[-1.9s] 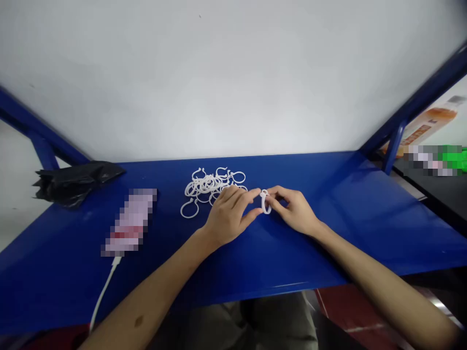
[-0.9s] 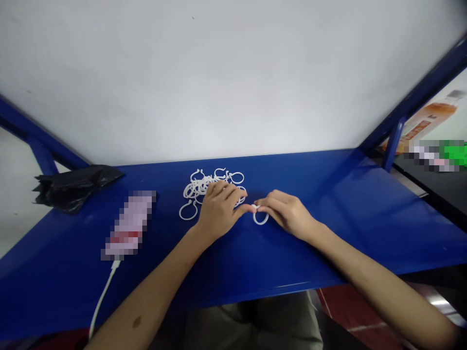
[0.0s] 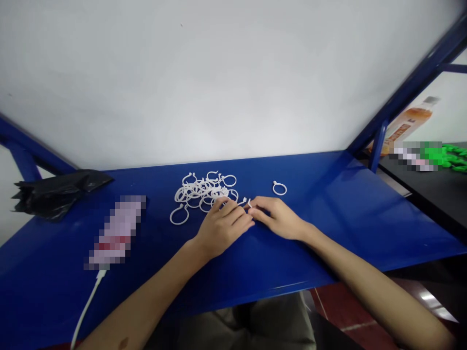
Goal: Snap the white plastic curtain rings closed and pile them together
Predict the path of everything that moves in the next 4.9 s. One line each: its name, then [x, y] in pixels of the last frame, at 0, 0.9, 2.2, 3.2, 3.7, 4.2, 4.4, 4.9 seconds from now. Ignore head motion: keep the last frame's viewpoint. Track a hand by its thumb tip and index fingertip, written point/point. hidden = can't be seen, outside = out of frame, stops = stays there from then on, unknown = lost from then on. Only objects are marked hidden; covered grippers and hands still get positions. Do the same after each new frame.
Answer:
white plastic curtain ring: [246, 205] [253, 220] [286, 184] stops
white plastic curtain ring: hidden hidden hidden [253, 219] [251, 233] [259, 204] [279, 184] [280, 185]
left hand: [252, 219]/[247, 222] [245, 210]/[244, 213] [211, 191]/[213, 191] [249, 212]/[245, 212] [245, 215]/[241, 221] [244, 205]/[241, 195] [235, 203]/[235, 200] [245, 210]/[246, 212]
right hand: [250, 210]/[247, 213] [252, 213]/[246, 213] [281, 179]/[280, 173] [252, 213]/[244, 212] [250, 228]/[243, 227] [260, 199]/[249, 196] [279, 179]/[274, 179] [262, 194]/[258, 190]

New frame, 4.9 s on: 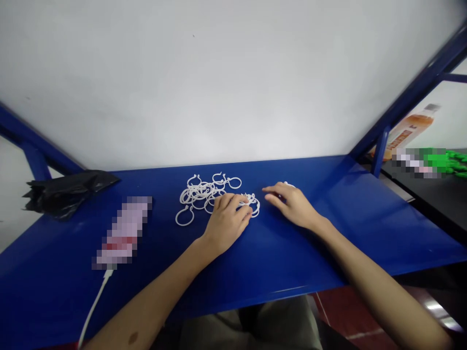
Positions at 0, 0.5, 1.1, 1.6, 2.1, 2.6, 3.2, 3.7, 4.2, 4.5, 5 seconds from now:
white plastic curtain ring: [252, 209] [253, 209] [257, 210] [257, 208] [254, 220] [257, 216] [286, 187] stops
white plastic curtain ring: [251, 202] [252, 206] [255, 206] [258, 203] [257, 201] [257, 201] [259, 209] [259, 221] [261, 224] [261, 230] [257, 221]
left hand: [249, 212]/[250, 214] [253, 216]/[252, 204] [247, 211]/[247, 208] [244, 208]/[241, 201] [250, 210]/[248, 212] [252, 210]/[249, 209] [262, 231]/[264, 219] [253, 212]/[252, 209] [253, 214]/[251, 218] [254, 219]/[251, 224] [251, 211]/[247, 213]
right hand: [266, 197]/[261, 193] [261, 202]/[255, 198] [261, 205]/[254, 205] [262, 201]/[257, 199] [257, 213]/[254, 215] [258, 208]/[253, 210] [263, 205]/[267, 208] [259, 213]/[258, 215] [257, 215]/[257, 219] [257, 221]/[255, 226] [257, 213]/[253, 216]

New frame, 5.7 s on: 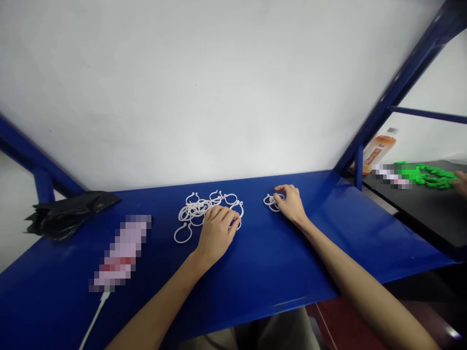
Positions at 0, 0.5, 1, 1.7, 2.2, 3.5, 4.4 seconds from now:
white plastic curtain ring: [236, 211] [244, 217] [248, 230] [250, 243] [258, 219] [275, 204] [275, 204]
left hand: [238, 217]/[238, 220] [249, 226]/[247, 228] [245, 222]/[245, 217] [246, 228]/[244, 234] [242, 221]/[241, 213] [248, 229]/[250, 220] [245, 226]/[241, 228]
right hand: [276, 195]/[275, 191] [251, 215]/[249, 216] [248, 222]/[245, 227] [251, 235]/[245, 242] [257, 213]/[252, 213] [251, 224]/[251, 224] [251, 223]/[248, 220]

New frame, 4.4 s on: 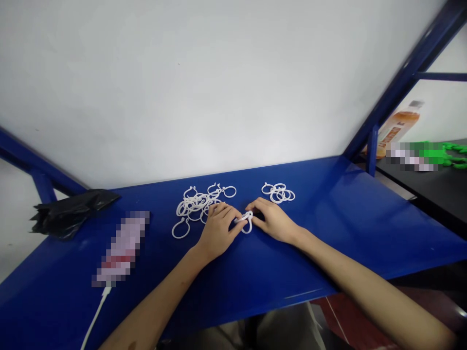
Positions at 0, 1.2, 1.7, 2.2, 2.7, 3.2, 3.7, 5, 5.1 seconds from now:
white plastic curtain ring: [244, 218] [248, 207] [247, 221] [251, 225] [252, 232] [277, 193] [274, 196] stops
white plastic curtain ring: [247, 226] [230, 212] [235, 209] [235, 209] [235, 209] [239, 214] [240, 217] [250, 224] [251, 224]
left hand: [243, 219]/[240, 221] [240, 218]/[233, 218] [250, 225]/[248, 217] [244, 219]/[247, 222] [239, 221]/[243, 225] [243, 220]/[244, 208] [245, 221]/[245, 205] [245, 219]/[243, 223] [246, 221]/[244, 227]
right hand: [250, 215]/[247, 213] [255, 207]/[255, 213] [247, 219]/[252, 227] [251, 217]/[250, 218] [249, 226]/[256, 233] [277, 186]/[269, 182] [280, 181]/[279, 175] [247, 235]/[241, 215] [249, 234]/[242, 220]

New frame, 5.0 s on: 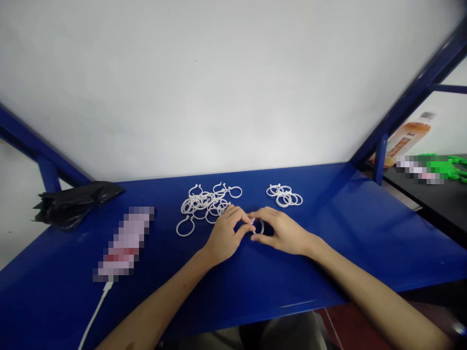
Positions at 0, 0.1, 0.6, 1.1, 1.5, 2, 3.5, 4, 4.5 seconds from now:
white plastic curtain ring: [258, 227] [258, 226] [269, 206] [278, 195] [269, 201] [268, 202] [275, 195] [271, 198] [271, 198]
white plastic curtain ring: [235, 192] [235, 192] [235, 192] [247, 205] [252, 213] [252, 219] [256, 221] [256, 216] [258, 217]
left hand: [252, 221]/[249, 225] [252, 223]/[250, 229] [251, 222]/[248, 203] [249, 224]/[256, 213] [251, 226]/[253, 218] [248, 223]/[252, 225] [249, 224]/[256, 221] [248, 218]/[251, 212] [247, 216]/[253, 214]
right hand: [253, 238]/[247, 217] [255, 236]/[248, 222] [264, 212]/[260, 199] [273, 199]/[272, 185] [272, 199]/[272, 185] [267, 209]/[267, 206] [279, 188]/[278, 188] [279, 191]/[275, 189] [256, 228]/[251, 209]

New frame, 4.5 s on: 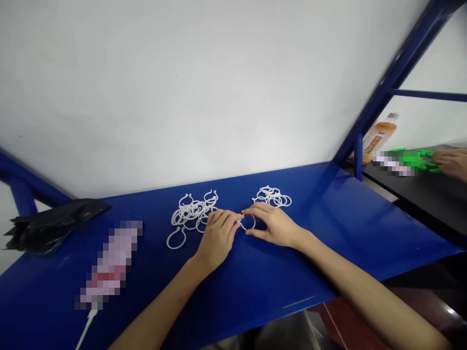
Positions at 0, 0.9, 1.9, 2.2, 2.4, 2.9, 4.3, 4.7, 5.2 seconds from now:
white plastic curtain ring: [248, 222] [272, 198] hidden hidden hidden hidden hidden hidden hidden
white plastic curtain ring: hidden [218, 214] [236, 234] [243, 231] [245, 238] [248, 226] hidden hidden hidden
left hand: [238, 222]/[243, 219] [222, 215]/[222, 208] [235, 223]/[232, 228] [239, 225]/[234, 226] [239, 226]/[237, 223] [235, 221]/[234, 219] [248, 241]/[250, 225] [236, 227]/[243, 216] [232, 224]/[235, 226]
right hand: [247, 232]/[242, 214] [266, 201]/[265, 190] [243, 226]/[242, 221] [246, 223]/[245, 225] [245, 229]/[243, 231] [250, 220]/[244, 220] [246, 225]/[241, 231] [248, 220]/[240, 219] [250, 221]/[248, 222]

